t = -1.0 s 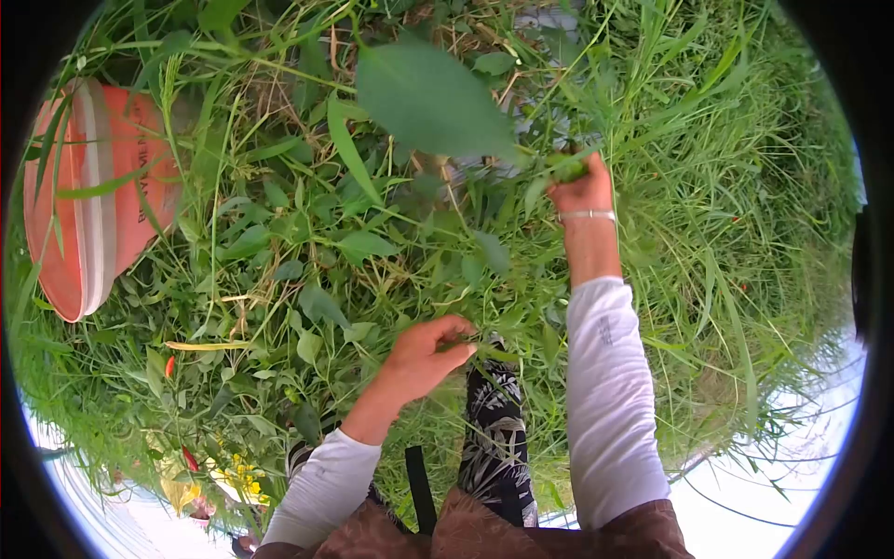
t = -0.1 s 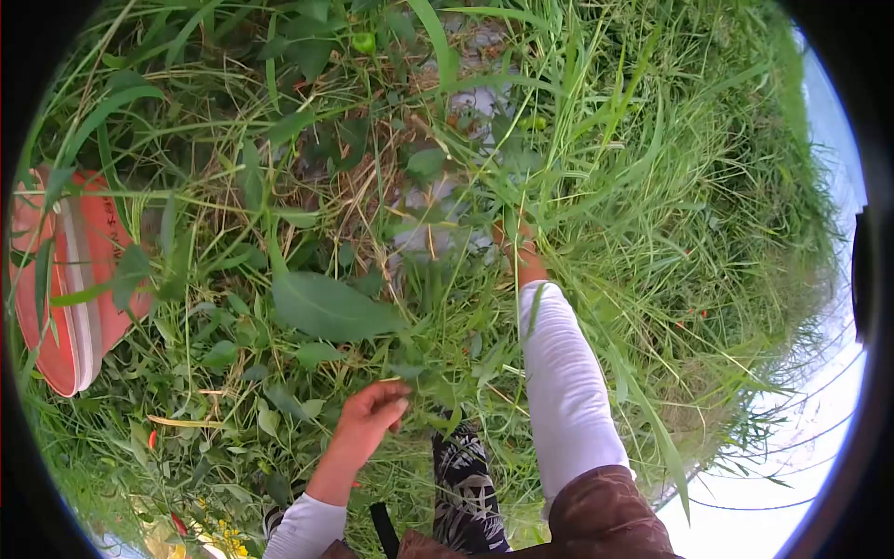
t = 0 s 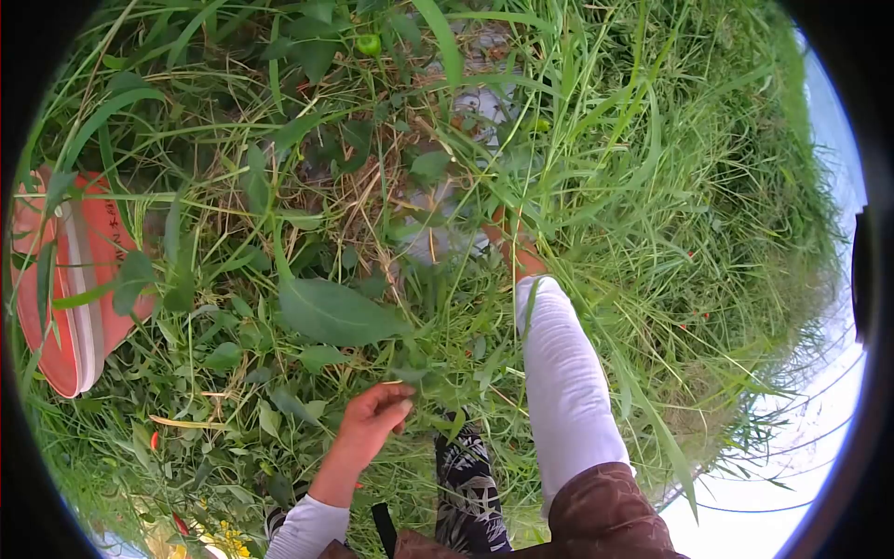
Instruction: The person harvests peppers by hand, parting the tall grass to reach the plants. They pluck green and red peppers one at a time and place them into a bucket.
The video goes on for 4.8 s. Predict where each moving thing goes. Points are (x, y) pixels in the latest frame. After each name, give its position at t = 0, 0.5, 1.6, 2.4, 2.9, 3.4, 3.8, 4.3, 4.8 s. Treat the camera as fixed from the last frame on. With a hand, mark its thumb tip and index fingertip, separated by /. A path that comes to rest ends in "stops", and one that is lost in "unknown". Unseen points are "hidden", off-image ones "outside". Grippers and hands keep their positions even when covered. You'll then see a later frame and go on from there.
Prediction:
handful of green peppers: hidden hidden hidden hidden hidden hidden (366, 465) (336, 452) (393, 492)
left hand: (406, 407)/(410, 393) (401, 401)/(404, 395) (400, 406)/(406, 400) (399, 409)/(405, 402) (399, 429)/(433, 415) (388, 461)/(395, 452) (377, 488)/(379, 478) (343, 474)/(349, 463) (387, 514)/(404, 491)
right hand: (490, 192)/(498, 185) (425, 198)/(437, 191) (507, 265)/(511, 256) (518, 286)/(522, 277) (398, 470)/(397, 453) (266, 329)/(266, 294) (346, 341)/(332, 316) (315, 347)/(296, 334) (432, 353)/(426, 352)

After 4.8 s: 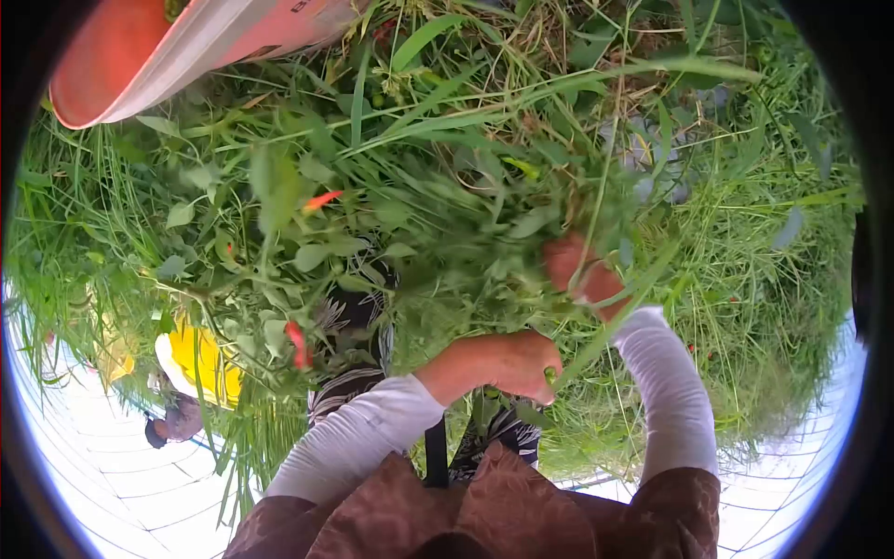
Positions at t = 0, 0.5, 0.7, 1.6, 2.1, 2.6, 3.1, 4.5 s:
handful of green peppers: (550, 373) (559, 319) (569, 352) (554, 294) (521, 260) hidden hidden (495, 237)
green pepper: hidden hidden hidden (283, 114) (283, 114) (283, 114) hidden (544, 203)
left hand: (545, 397)/(551, 375) (572, 352)/(568, 342) (562, 384)/(565, 370) (576, 314)/(575, 310) (550, 270)/(551, 258) (542, 393)/(554, 377) (531, 387)/(536, 381) (514, 230)/(517, 213)
right hand: (555, 246)/(553, 243) (683, 273)/(683, 260) (626, 243)/(624, 216) (643, 210)/(637, 178) (519, 263)/(512, 232) (410, 274)/(398, 263) (292, 123)/(306, 114) (566, 219)/(549, 190)

